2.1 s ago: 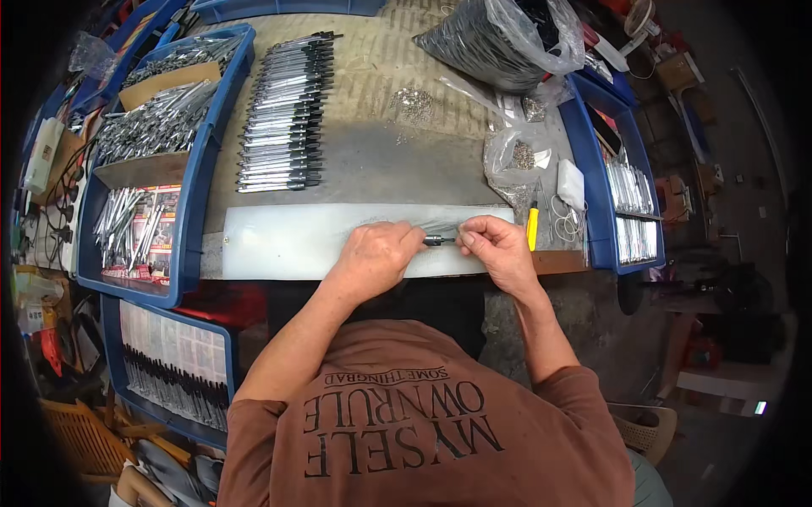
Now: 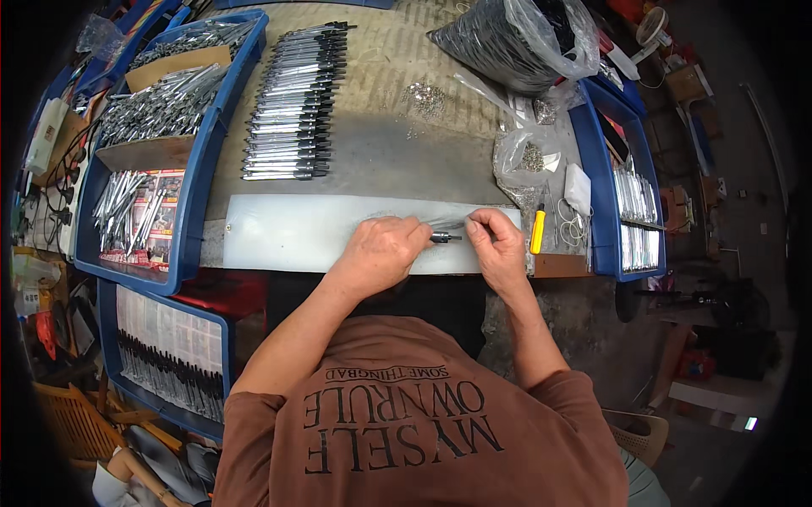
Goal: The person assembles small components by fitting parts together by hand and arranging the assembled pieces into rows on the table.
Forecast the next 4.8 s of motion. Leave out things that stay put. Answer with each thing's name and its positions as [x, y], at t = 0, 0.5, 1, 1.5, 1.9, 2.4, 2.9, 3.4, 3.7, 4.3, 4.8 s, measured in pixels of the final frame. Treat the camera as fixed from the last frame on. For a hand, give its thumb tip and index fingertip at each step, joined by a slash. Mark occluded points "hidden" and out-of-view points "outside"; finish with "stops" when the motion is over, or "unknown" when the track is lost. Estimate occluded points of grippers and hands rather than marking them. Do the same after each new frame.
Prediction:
silver drawing compass with black head: [431, 236] [433, 236] [419, 223] [415, 225] [416, 226] [417, 226] [418, 224] [416, 225] [415, 225] [414, 225] [303, 87]
left hand: [429, 244]/[419, 240] [429, 243]/[420, 238] [415, 230]/[408, 226] [411, 231]/[403, 226] [412, 233]/[405, 227] [411, 235]/[406, 226] [412, 233]/[404, 228] [412, 233]/[404, 229] [410, 232]/[403, 226] [406, 230]/[403, 217] [302, 100]/[305, 87]
right hand: [469, 224]/[471, 222] [472, 225]/[466, 223] [449, 244]/[451, 239] [441, 245]/[436, 241] [440, 238]/[446, 233] [436, 229]/[441, 228] [431, 226]/[442, 220] [439, 227]/[451, 217] [434, 222]/[441, 214] [432, 224]/[437, 217] [432, 226]/[435, 220]

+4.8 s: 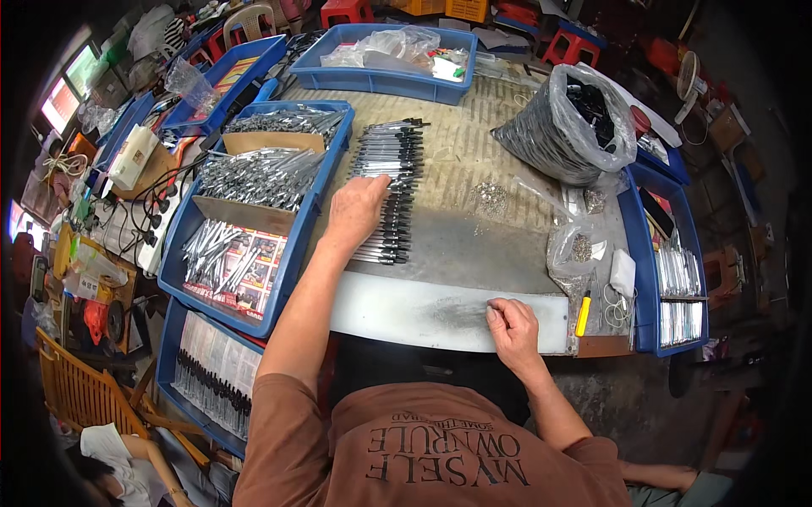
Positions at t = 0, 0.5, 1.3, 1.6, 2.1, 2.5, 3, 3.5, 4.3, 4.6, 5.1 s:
silver drawing compass with black head: [387, 181] [401, 168] hidden hidden hidden hidden hidden hidden hidden hidden hidden
silver metal compass leg: hidden hidden hidden hidden hidden hidden [292, 245] [412, 285] [448, 313] [424, 300] [428, 306]
left hand: [386, 193]/[388, 182] [392, 175]/[400, 168] [398, 199]/[405, 186] [320, 231]/[317, 214] [252, 264]/[253, 259] [249, 260]/[250, 257] [292, 240]/[296, 220] [418, 280]/[417, 272] [448, 299]/[446, 300] [425, 291]/[423, 291] [430, 296]/[428, 296]
right hand: [490, 311]/[494, 305] [492, 311]/[494, 307] [494, 310]/[495, 308] [497, 309]/[498, 307] [498, 308]/[499, 305] [498, 308]/[499, 304] [496, 309]/[497, 306] [473, 315]/[473, 313] [523, 313]/[524, 307] [656, 260]/[653, 257] [653, 271]/[652, 268]

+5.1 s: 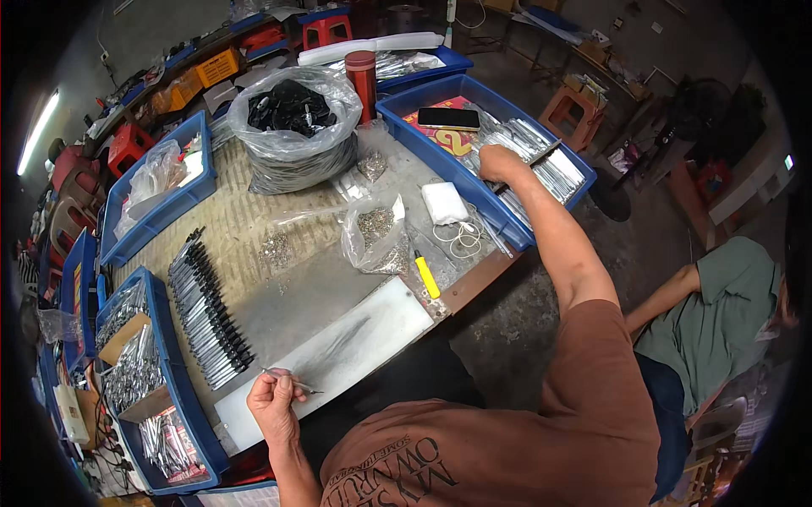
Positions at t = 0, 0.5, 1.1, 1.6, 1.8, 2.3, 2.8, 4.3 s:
silver metal compass leg: [292, 382] [291, 385] [317, 371] [332, 356] [333, 357] [336, 357] [336, 355] [331, 342]
silver metal compass leg: hidden hidden [385, 263] [344, 351] [342, 353] [343, 355] [341, 353] [335, 345]
left hand: [285, 373]/[285, 374] [287, 378]/[289, 378] [311, 363]/[316, 366] [334, 352]/[339, 345] [335, 352]/[340, 347] [339, 351]/[344, 349] [340, 349]/[346, 350] [331, 347]/[327, 345]
right hand: [488, 168]/[487, 165] [490, 172]/[495, 166] [395, 275]/[397, 275] [354, 361]/[358, 358] [352, 362]/[356, 359] [352, 362]/[357, 360] [350, 362]/[357, 361] [334, 329]/[345, 339]

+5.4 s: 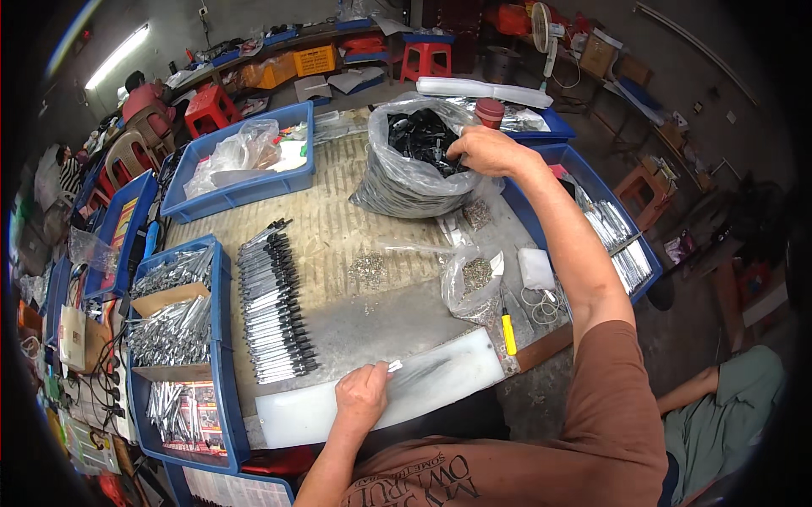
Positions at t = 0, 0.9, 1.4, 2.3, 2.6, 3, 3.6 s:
silver metal compass leg: [392, 365] [392, 363] [398, 373] [408, 393] [410, 395] [408, 398] hidden
silver metal compass leg: [395, 369] [395, 366] [401, 375] [409, 396] [411, 397] [410, 401] hidden
black plastic compass head: hidden [446, 195] [428, 344] [419, 388] [420, 392] stops
left hand: [389, 373]/[385, 370] [388, 370]/[384, 368] [395, 380]/[389, 379] [407, 395]/[399, 393] [406, 398]/[402, 393] [405, 400]/[401, 394] [413, 405]/[408, 398]
right hand: [468, 161]/[453, 154] [441, 210]/[441, 199] [434, 328]/[430, 326] [430, 374]/[429, 376] [427, 383]/[426, 383] [429, 389]/[424, 376] [433, 402]/[430, 387]

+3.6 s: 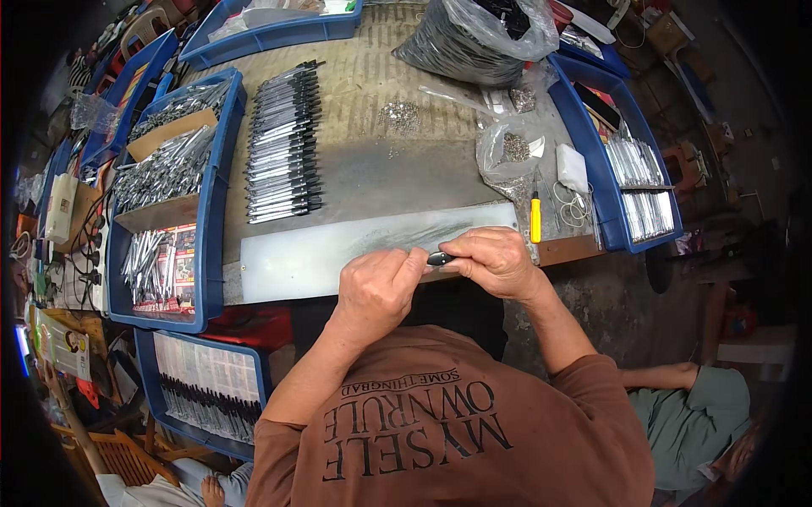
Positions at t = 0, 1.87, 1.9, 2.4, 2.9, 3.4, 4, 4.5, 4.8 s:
black plastic compass head: [439, 259] [427, 238] stops
left hand: [424, 267]/[421, 255] [414, 246]/[408, 242] [415, 246]/[408, 243] [414, 247]/[409, 243] [416, 248]/[408, 246] [421, 249]/[412, 246] stops
right hand: [446, 269]/[447, 249] [512, 152]/[511, 148] [510, 152]/[509, 149] [502, 155]/[503, 155] [509, 152]/[513, 154] [445, 231]/[453, 230] stops

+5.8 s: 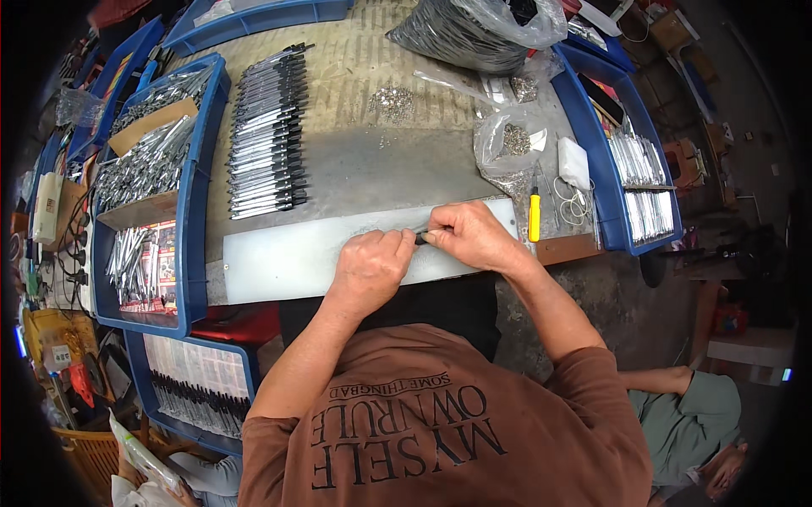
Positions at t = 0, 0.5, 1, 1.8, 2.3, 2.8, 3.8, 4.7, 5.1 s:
black plastic compass head: [421, 237] [418, 237] [419, 238] [427, 240] [429, 242] [431, 248] [430, 253] stops
left hand: [406, 249]/[404, 237] [410, 244]/[401, 239] [411, 244]/[404, 239] [414, 247]/[410, 243] [411, 250]/[408, 243] [413, 256]/[411, 245] [410, 257]/[411, 249] stops
right hand: [430, 236]/[441, 233] [429, 231]/[441, 221] [424, 233]/[423, 232] [434, 231]/[428, 232] [441, 235]/[428, 234] [446, 246]/[432, 234] [443, 247]/[433, 237] [438, 245]/[427, 244] [433, 244]/[428, 245]

